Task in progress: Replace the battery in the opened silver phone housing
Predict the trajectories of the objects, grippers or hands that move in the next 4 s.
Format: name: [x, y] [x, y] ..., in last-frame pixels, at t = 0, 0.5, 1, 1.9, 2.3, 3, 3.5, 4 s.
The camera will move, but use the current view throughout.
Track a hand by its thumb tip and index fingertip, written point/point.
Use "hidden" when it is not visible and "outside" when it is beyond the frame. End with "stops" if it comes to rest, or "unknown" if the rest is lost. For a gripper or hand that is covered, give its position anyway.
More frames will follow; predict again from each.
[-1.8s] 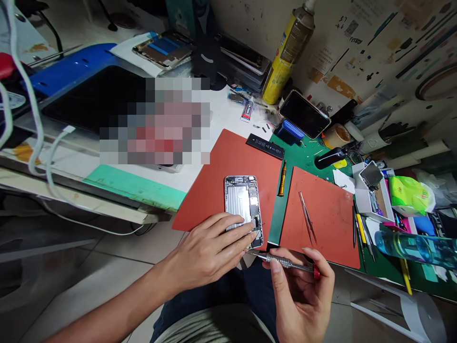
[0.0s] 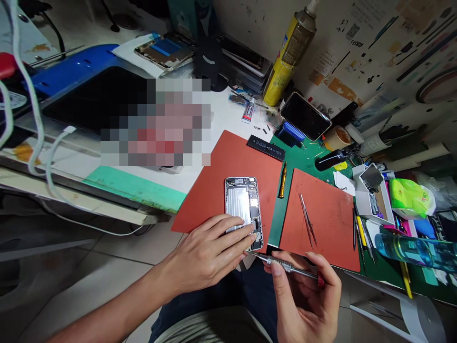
silver precision screwdriver with red cap: [289, 268] [300, 264] [298, 261] [289, 251] [286, 255] stops
right hand: [277, 267]/[306, 255] [289, 268]/[315, 252] [288, 266]/[309, 248] [276, 250]/[285, 241] [283, 255]/[282, 253] [283, 255]/[280, 253] [283, 253]/[281, 253] [281, 247]/[278, 258]

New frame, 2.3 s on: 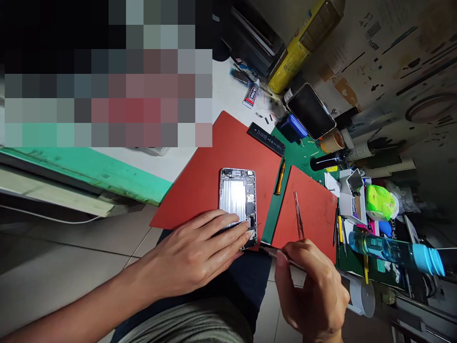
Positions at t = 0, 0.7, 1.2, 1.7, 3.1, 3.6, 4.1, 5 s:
silver precision screwdriver with red cap: [286, 257] [285, 259] [285, 258] [286, 260] [348, 240] [313, 261] [278, 257] [280, 257]
right hand: [281, 257]/[284, 256] [282, 257]/[281, 256] [281, 254]/[282, 256] [281, 250]/[279, 261] [352, 237]/[355, 242] [321, 261]/[332, 259] [280, 259]/[295, 250] [280, 257]/[296, 252]

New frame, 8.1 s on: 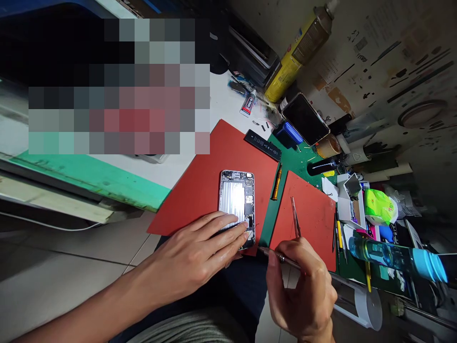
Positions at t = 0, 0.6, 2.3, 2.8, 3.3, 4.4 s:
silver precision screwdriver with red cap: [284, 259] [283, 261] [347, 250] [347, 241] [346, 255] [277, 258]
right hand: [275, 252]/[277, 254] [275, 253]/[275, 257] [349, 254]/[356, 254] [348, 242]/[353, 244] [347, 255]/[357, 257] [278, 259]/[292, 252]

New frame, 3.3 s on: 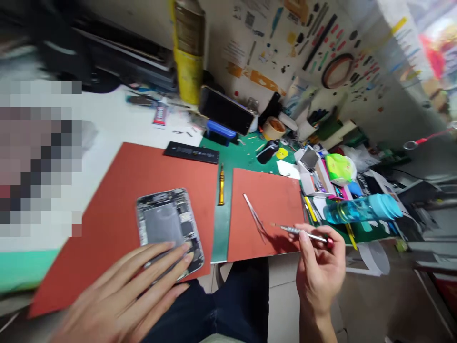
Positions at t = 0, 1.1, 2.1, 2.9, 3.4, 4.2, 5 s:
silver precision screwdriver with red cap: [303, 233] [227, 271] [223, 268] [223, 238] [216, 237] [194, 243] [195, 239]
left hand: [177, 281]/[194, 262] [173, 283]/[188, 262] [172, 283]/[190, 260] [171, 281]/[189, 262] [165, 283]/[190, 266] [168, 287]/[191, 267] [166, 287]/[189, 273]
right hand: [302, 234]/[314, 231] [226, 272]/[241, 257] [223, 271]/[234, 253] [225, 244]/[226, 229] [216, 243]/[209, 230] [194, 249]/[178, 245] [187, 234]/[187, 243]

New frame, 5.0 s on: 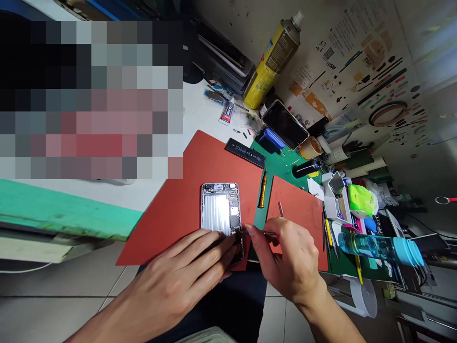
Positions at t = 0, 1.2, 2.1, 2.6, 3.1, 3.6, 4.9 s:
silver precision screwdriver with red cap: [265, 235] [266, 232] [345, 264] [333, 246] [336, 251] [266, 271] hidden
right hand: [257, 229]/[259, 237] [260, 228]/[260, 238] [343, 264]/[354, 261] [334, 243]/[341, 246] [337, 249]/[348, 254] [270, 269]/[280, 262] unknown

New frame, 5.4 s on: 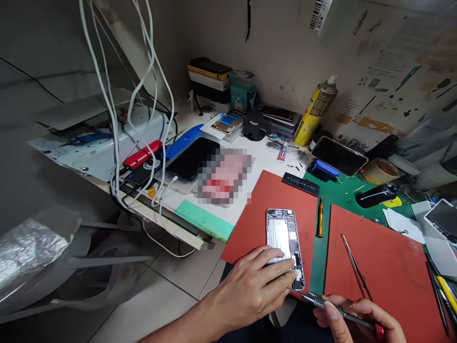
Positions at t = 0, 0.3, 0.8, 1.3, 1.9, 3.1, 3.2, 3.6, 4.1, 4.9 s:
silver precision screwdriver with red cap: hidden hidden [336, 302] [335, 301] [333, 300] [335, 303] [334, 303] [325, 299] [321, 293] [323, 294]

